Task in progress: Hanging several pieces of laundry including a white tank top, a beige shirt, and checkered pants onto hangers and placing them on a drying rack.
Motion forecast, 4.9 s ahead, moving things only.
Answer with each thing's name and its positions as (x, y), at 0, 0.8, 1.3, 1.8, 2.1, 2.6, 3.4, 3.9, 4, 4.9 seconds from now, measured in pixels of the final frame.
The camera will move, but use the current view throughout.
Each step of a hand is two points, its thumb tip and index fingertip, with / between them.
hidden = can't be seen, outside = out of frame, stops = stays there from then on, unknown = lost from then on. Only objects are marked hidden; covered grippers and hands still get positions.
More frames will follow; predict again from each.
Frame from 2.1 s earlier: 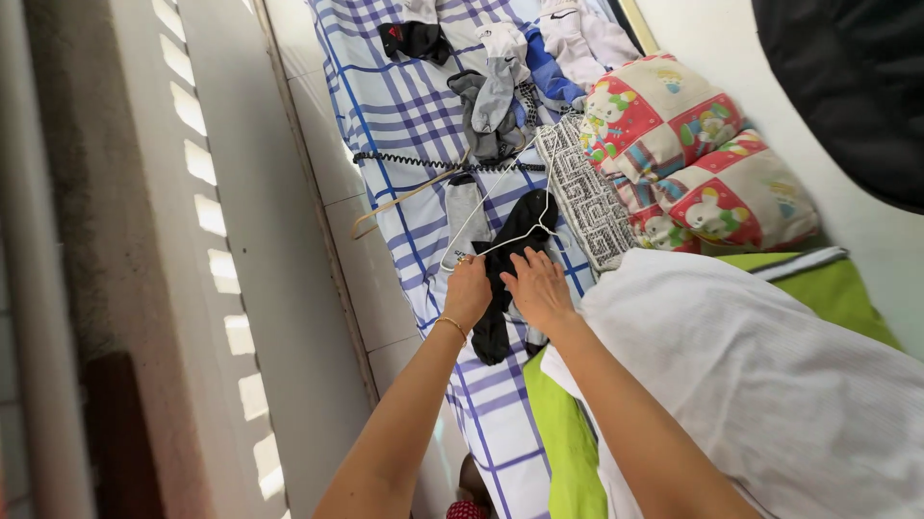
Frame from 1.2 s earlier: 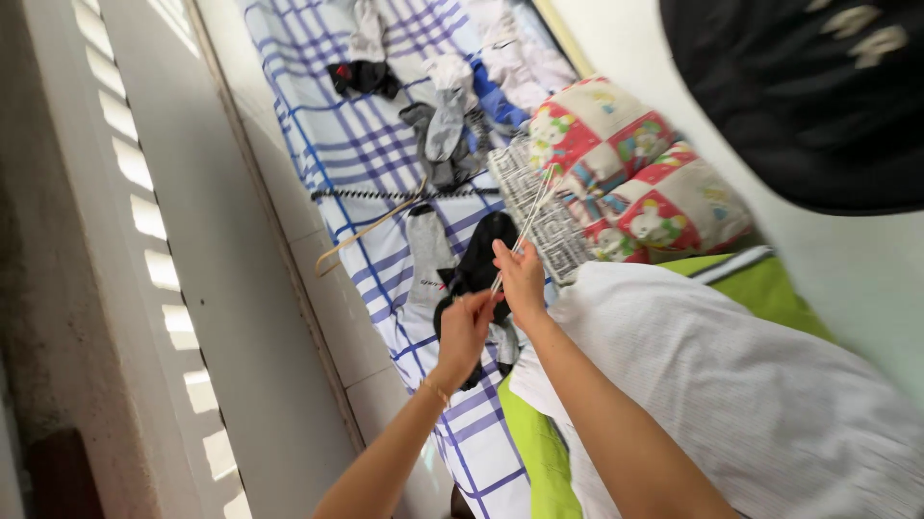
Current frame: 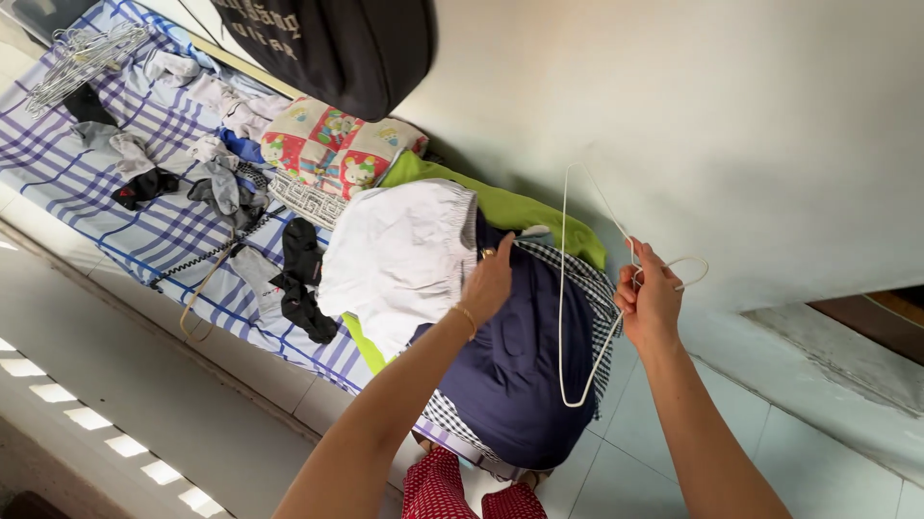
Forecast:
white wire hanger: (595, 281) (560, 258) (529, 267) (548, 259) (676, 278) outside outside outside (883, 412) outside
black and white checkered shorts: (585, 296) (585, 296) (544, 294) (504, 299) (550, 357) (764, 451) outside outside (792, 502) (763, 412)
navy blue garment: (520, 360) (491, 352) (485, 388) (449, 377) (403, 351) (522, 352) outside stops
white dotted shirt: (397, 259) (397, 259) (362, 270) (351, 266) (329, 245) (502, 373) (541, 379) stops
left hand: (503, 270)/(508, 237) (439, 273)/(433, 261) (431, 308)/(379, 299) (316, 309)/(317, 304) (289, 291)/(290, 278) (526, 239)/(495, 206) (841, 404)/(832, 375) (813, 323)/(815, 270) (821, 333)/(857, 273) (746, 234)/(815, 197)
right hand: (646, 247)/(626, 243) (553, 264)/(547, 250) (480, 278)/(495, 254) (515, 269)/(519, 264) (666, 288)/(673, 291) outside outside (869, 351)/(864, 340) (818, 360)/(830, 341) outside

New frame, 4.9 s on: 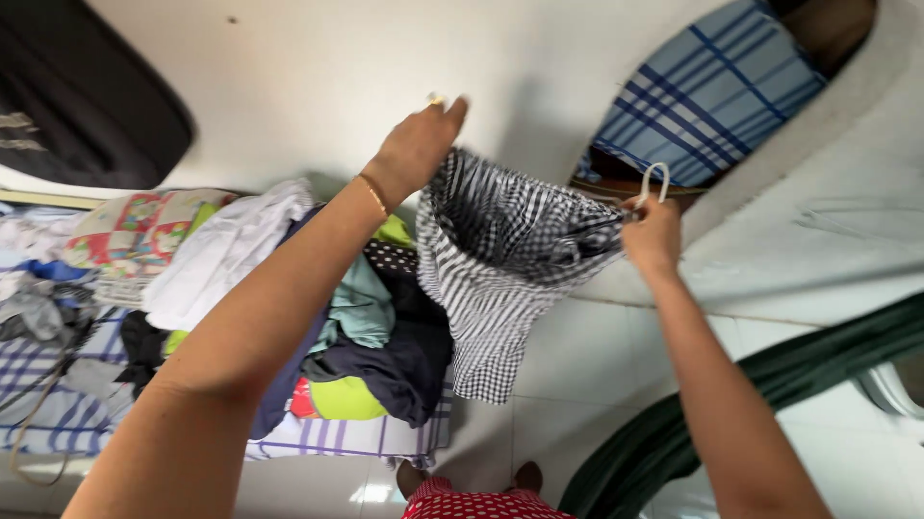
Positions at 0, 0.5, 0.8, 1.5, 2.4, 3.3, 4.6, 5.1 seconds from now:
white wire hanger: (653, 195) (810, 312) (884, 347) (909, 325) outside outside outside (909, 370)
black and white checkered shorts: (498, 259) (576, 288) (617, 286) (696, 294) (900, 307) (769, 379) (777, 330) (771, 351)
left hand: (431, 139)/(453, 102) (494, 187)/(511, 178) (564, 184)/(576, 171) (744, 203)/(757, 182) (862, 149)/(923, 126) (862, 266)/(885, 259) outside (871, 256)/(902, 257)
right hand: (631, 221)/(627, 205) (733, 250)/(738, 241) (790, 279)/(807, 271) (882, 348)/(894, 359) outside outside outside/(923, 438) outside/(892, 434)

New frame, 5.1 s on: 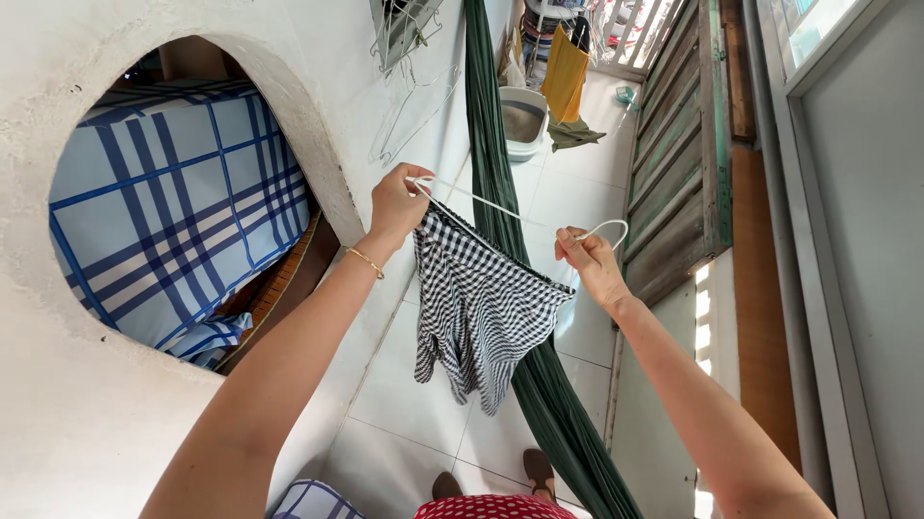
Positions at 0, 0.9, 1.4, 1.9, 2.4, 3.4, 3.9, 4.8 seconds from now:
white wire hanger: (520, 228) (532, 225) (532, 231) (547, 207) (572, 212) (558, 213) (546, 151) (556, 36)
black and white checkered shorts: (479, 303) (459, 276) (483, 308) (526, 297) (549, 296) (532, 296) (522, 237) (539, 100)
left hand: (421, 197)/(429, 178) (446, 163)/(462, 138) (404, 196)/(416, 188) (452, 227)/(458, 205) (481, 232)/(470, 222) (470, 236)/(469, 229) (469, 175)/(464, 176) (502, 59)/(500, 68)
right hand: (560, 229)/(564, 262) (583, 226)/(577, 250) (561, 228)/(566, 256) (552, 201)/(565, 219) (572, 201)/(591, 219) (560, 203)/(580, 218) (551, 134)/(567, 153) (561, 16)/(569, 38)

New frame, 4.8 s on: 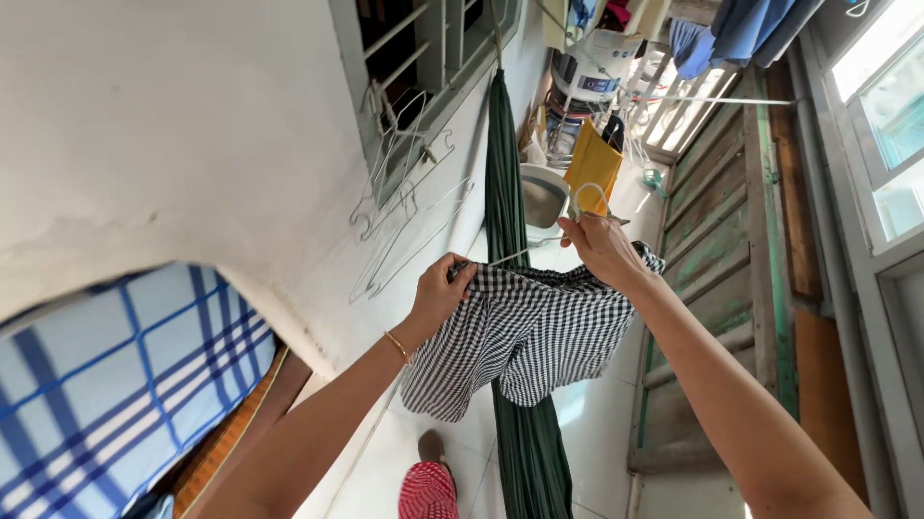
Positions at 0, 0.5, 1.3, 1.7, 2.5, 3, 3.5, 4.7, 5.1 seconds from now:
white wire hanger: (552, 242) (528, 203) (507, 165) (501, 164) (527, 153) (590, 159) (622, 151) (792, 117) (780, 79)
black and white checkered shorts: (523, 329) (499, 253) (489, 219) (495, 208) (504, 211) (528, 202) (571, 185) (680, 186) (694, 172)
green clothespin: (427, 154) (427, 154) (427, 154) (428, 151) (468, 164) (521, 168) (571, 140) (726, 79) (796, 67)
left hand: (475, 266)/(473, 271) (469, 215)/(466, 223) (456, 198)/(452, 205) (455, 197)/(452, 205) (470, 185)/(465, 190) (511, 172)/(505, 169) (557, 140)/(553, 134) (708, 90)/(707, 89) (753, 122)/(734, 110)
right hand: (560, 222)/(570, 243) (535, 191)/(560, 202) (449, 149)/(441, 156) (438, 145)/(432, 148) (477, 153)/(473, 150) (531, 158)/(529, 154) (660, 105)/(654, 88) (833, 76)/(819, 100) (834, 49)/(816, 59)

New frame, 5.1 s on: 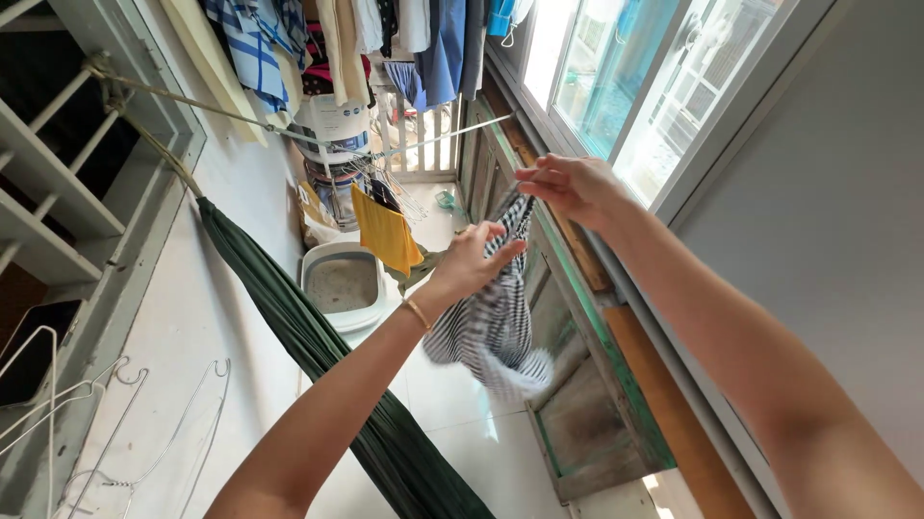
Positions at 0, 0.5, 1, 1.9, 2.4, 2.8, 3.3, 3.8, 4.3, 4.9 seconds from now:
white wire hanger: (517, 195) (536, 121) (568, 55) outside outside outside outside outside outside outside
black and white checkered shorts: (494, 317) (463, 252) (512, 207) (570, 121) (592, 87) (581, 34) (611, 3) outside outside outside
green clothespin: (524, 183) (595, 140) (646, 109) outside outside outside outside outside outside outside
teal tank top on hanger: (501, 17) (501, 17) (501, 17) (501, 17) (501, 17) (501, 17) (501, 17) outside outside outside
left hand: (518, 246)/(496, 233) (482, 131)/(487, 143) (531, 48)/(534, 56) (504, 68)/(500, 48) (515, 39)/(515, 18) outside outside outside outside outside
right hand: (545, 156)/(536, 165) (613, 153)/(635, 120) (644, 139)/(646, 142) (659, 16)/(669, 13) outside outside outside outside outside outside

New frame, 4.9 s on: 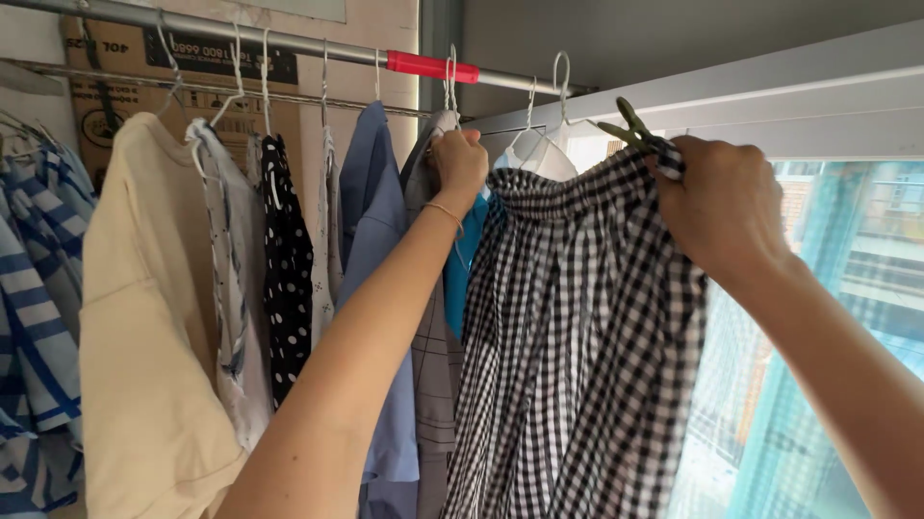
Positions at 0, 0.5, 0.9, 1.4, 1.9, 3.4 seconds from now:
white wire hanger: (563, 127) (514, 90) (506, 96) (517, 127) (517, 127) hidden
black and white checkered shorts: (577, 339) (521, 305) (525, 309) (543, 319) (543, 319) (528, 329)
green clothespin: (631, 128) (540, 89) (530, 89) (532, 109) (534, 131) hidden
teal tank top on hanger: (462, 267) (466, 266) (470, 279) (484, 329) (493, 294) (480, 294)
gray plaid shirt on hanger: (436, 339) (436, 339) (436, 339) (436, 339) (454, 315) (440, 293)
left hand: (472, 137)/(475, 139) (472, 149)/(475, 147) (476, 149)/(475, 148) (492, 124)/(478, 107) (447, 142)/(441, 136) (534, 436)/(528, 422)
right hand: (659, 167)/(673, 177) (562, 124)/(569, 125) (547, 120)/(557, 124) (529, 132)/(557, 106) (492, 156)/(507, 176) (539, 411)/(540, 404)

